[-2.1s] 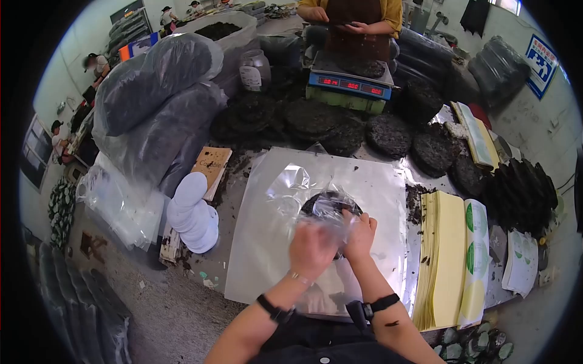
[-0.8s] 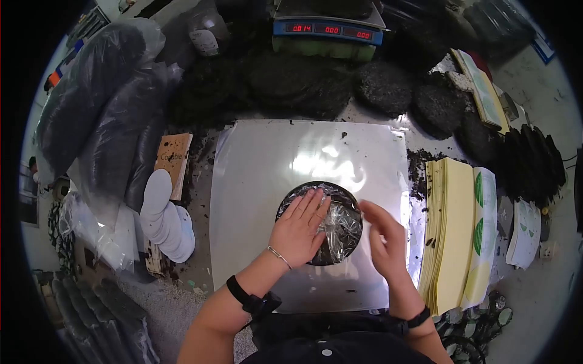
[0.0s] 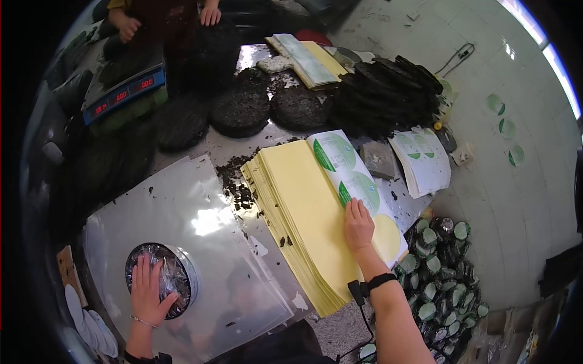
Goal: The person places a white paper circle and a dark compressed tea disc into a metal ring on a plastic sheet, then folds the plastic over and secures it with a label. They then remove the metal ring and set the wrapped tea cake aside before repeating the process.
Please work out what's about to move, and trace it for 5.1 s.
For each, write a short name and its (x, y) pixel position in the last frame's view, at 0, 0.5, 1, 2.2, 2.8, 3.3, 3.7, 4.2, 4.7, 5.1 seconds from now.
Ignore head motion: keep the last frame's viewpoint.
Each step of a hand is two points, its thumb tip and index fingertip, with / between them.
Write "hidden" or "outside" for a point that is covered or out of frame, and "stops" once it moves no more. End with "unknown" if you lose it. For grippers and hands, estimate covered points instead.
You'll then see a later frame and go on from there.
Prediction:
metal ring mold: (162, 280) (162, 280) (162, 280) (162, 280) (302, 361) (329, 348) (303, 289) (151, 280) stops
dark tea disc: (159, 280) (159, 280) (159, 280) (159, 280) (171, 289) hidden hidden hidden hidden hidden
clear plastic sheet: (162, 278) (158, 279) (154, 279) (144, 289) (173, 286) hidden hidden hidden hidden hidden
round green and white label: (360, 194) (357, 193) hidden (145, 285) (171, 283) hidden hidden hidden hidden hidden
clear plastic sheet: hidden hidden hidden hidden (157, 281) (179, 278) (181, 273) (173, 270) (176, 267) (176, 267)
right hand: (349, 214)/(350, 203) (344, 207)/(343, 199) (441, 198)/(433, 197) (141, 303)/(123, 284) (241, 330)/(228, 328) (343, 334)/(302, 349) (267, 315)/(257, 308) outside (187, 263)/(179, 255) (148, 167)/(140, 139)

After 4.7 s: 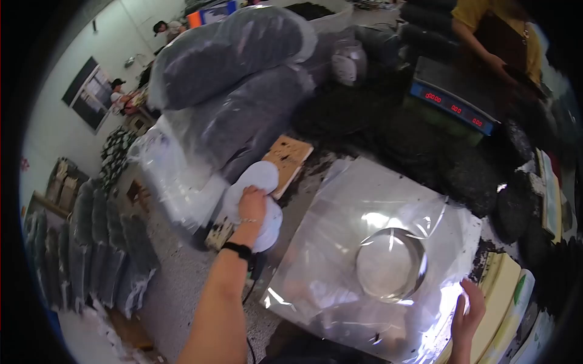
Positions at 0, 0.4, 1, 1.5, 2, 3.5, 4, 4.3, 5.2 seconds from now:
clear plastic sheet: (373, 259) (373, 259) (373, 259) (373, 259) (373, 259) (373, 259) (373, 259) (385, 263) (379, 234)
white paper circle: (251, 200) (253, 192) (404, 264) hidden hidden hidden hidden hidden hidden
dark tea disc: (466, 177) (468, 169) (482, 208) (394, 265) (392, 264) (394, 265) (391, 267) (391, 266) (389, 263)
left hand: (264, 195)/(260, 191) (255, 192)/(251, 197) (391, 288)/(405, 271) (378, 293)/(396, 243) (379, 283)/(392, 248) (403, 283)/(418, 260) (407, 294)/(413, 262) (405, 292)/(413, 260) (390, 279)/(385, 269)
right hand: (459, 295)/(461, 286) (453, 190)/(463, 164) (471, 260)/(482, 238) (389, 294)/(404, 253) (386, 283)/(397, 253) (398, 295)/(408, 280) (417, 297)/(428, 276) (429, 354)/(414, 355) (401, 278)/(408, 257)

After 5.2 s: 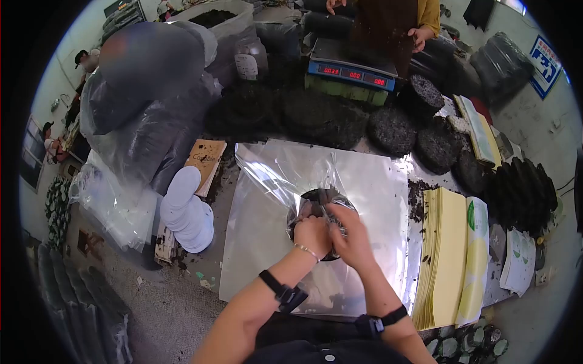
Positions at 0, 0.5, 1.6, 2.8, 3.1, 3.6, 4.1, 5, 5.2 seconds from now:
metal ring mold: hidden (324, 229) (324, 229) (324, 229) (324, 229) (324, 229) (332, 236) (410, 327) (440, 330)
clear plastic sheet: (308, 205) (327, 235) (314, 232) (318, 226) (322, 221) (317, 225) (330, 235) hidden hidden
dark tea disc: (322, 224) (331, 229) (322, 229) (322, 229) (322, 229) (322, 229) (333, 236) hidden hidden
round green and white label: (477, 215) (477, 215) (477, 215) (349, 228) (330, 226) (321, 229) (332, 233) hidden hidden
clear plastic sheet: hidden hidden hidden hidden hidden hidden hidden (355, 263) (342, 243)
left hand: (328, 237)/(319, 229) (324, 222)/(324, 193) (335, 242)/(344, 218) (346, 243)/(340, 220) (335, 224)/(337, 209) (301, 252)/(303, 237) (314, 198)/(328, 197) (443, 277)/(443, 264) (394, 295)/(384, 291)
right hand: (331, 227)/(331, 207) (322, 234)/(321, 222) (427, 215)/(433, 200) (356, 258)/(360, 228) (338, 252)/(341, 217) (303, 233)/(299, 205) (316, 263)/(303, 237) (462, 299)/(452, 322) (434, 302)/(411, 322)

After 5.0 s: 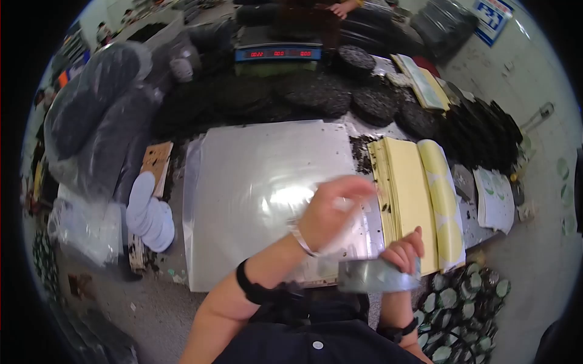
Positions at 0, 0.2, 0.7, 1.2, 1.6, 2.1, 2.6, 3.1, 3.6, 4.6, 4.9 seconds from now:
metal ring mold: (379, 275) (417, 274) (398, 275) (315, 199) (270, 190) stops
clear plastic sheet: (278, 205) (288, 205) (287, 201) (265, 189) (269, 207) stops
white paper circle: hidden hidden hidden hidden hidden hidden (143, 185) (135, 175) hidden hidden hidden
dark tea disc: hidden hidden hidden (311, 92) (311, 92) (311, 92) (305, 87) (338, 68) (263, 181) (272, 163) (257, 142)
dark tea disc: hidden hidden hidden hidden hidden hidden hidden hidden (283, 79) (293, 74) (278, 48)
left hand: (377, 201)/(378, 191) (357, 248)/(345, 245) (328, 233)/(328, 235) (242, 146)/(246, 154) (341, 245)/(334, 243) (217, 189)/(212, 175) (146, 195)/(139, 189) (135, 187)/(131, 190) (226, 197)/(215, 190) (266, 168)/(265, 146) (218, 142)/(220, 133)
right hand: (426, 233)/(418, 257) (400, 245)/(379, 270) (415, 257)/(375, 257) (305, 232)/(295, 223) (275, 287)/(266, 274) (285, 159)/(283, 143) (292, 98)/(294, 77) (343, 77)/(347, 67) (281, 214)/(260, 202) (300, 101)/(296, 81) (307, 85)/(298, 65)

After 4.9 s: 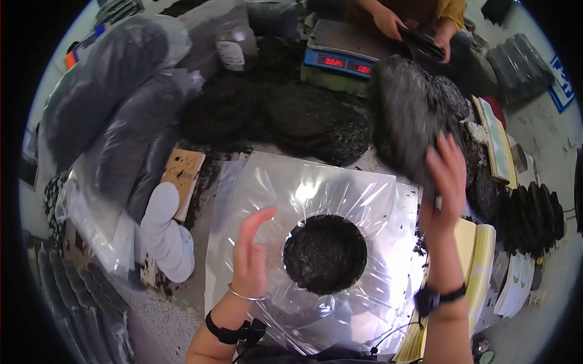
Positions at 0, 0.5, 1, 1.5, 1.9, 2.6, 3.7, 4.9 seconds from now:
clear plastic sheet: (314, 253) (314, 253) (314, 253) (314, 253) (314, 257) (329, 226) (325, 258) (311, 248)
dark tea disc: (412, 123) (332, 276) (326, 255) (326, 251) (325, 280) (329, 262) (333, 265) (326, 266)
left hand: (268, 246)/(271, 212) (327, 274)/(332, 240) (338, 266)/(347, 239) (351, 274)/(343, 239) (343, 324)/(347, 308) (330, 265)/(324, 254) (326, 275)/(334, 247) (328, 270)/(338, 251)
right hand: (417, 179)/(422, 153) (341, 301)/(322, 285) (334, 279)/(342, 271) (388, 305)/(414, 290) (364, 349)/(370, 336) (341, 261)/(343, 241) (328, 270)/(339, 239) (447, 348)/(454, 343)

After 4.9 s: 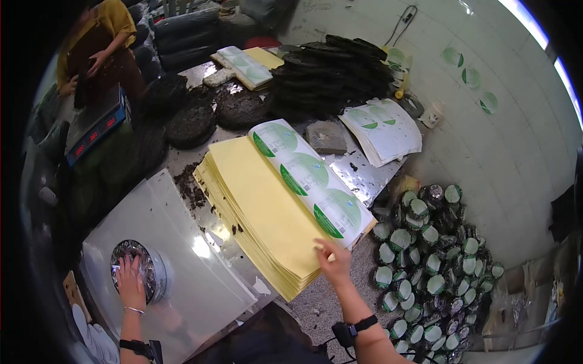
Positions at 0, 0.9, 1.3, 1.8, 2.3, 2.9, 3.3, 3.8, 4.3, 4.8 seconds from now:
metal ring mold: (141, 273) (141, 273) (141, 273) (141, 273) (275, 333) (300, 312) (299, 315) (300, 302) (286, 262) (141, 277)
clear plastic sheet: (135, 271) (130, 271) (125, 270) (124, 278) (149, 268) hidden hidden hidden hidden hidden
dark tea disc: (135, 272) (135, 272) (135, 272) (135, 272) (150, 268) hidden hidden hidden hidden hidden
round green and white label: (337, 213) (128, 250) (108, 270) (115, 280) (143, 270) hidden hidden hidden hidden hidden
clear plastic sheet: hidden hidden hidden hidden (164, 275) (164, 275) (165, 273) (167, 274) (168, 274) (125, 273)
left hand: (138, 274)/(135, 258) (140, 274)/(127, 257) (135, 272)/(134, 261) (108, 276)/(110, 264) (141, 279)/(130, 272) (219, 279)/(190, 255) (243, 298)/(227, 279) (235, 297)/(228, 294) (235, 295)/(228, 299) (147, 289)/(154, 287)
right hand: (321, 244)/(323, 234) (151, 280)/(141, 249) (120, 282)/(106, 258) (137, 318)/(122, 301) (215, 333)/(223, 348) (275, 315)/(256, 327) (286, 307)/(259, 322) (306, 285)/(256, 308) (289, 248)/(239, 257) (144, 319)/(124, 302)

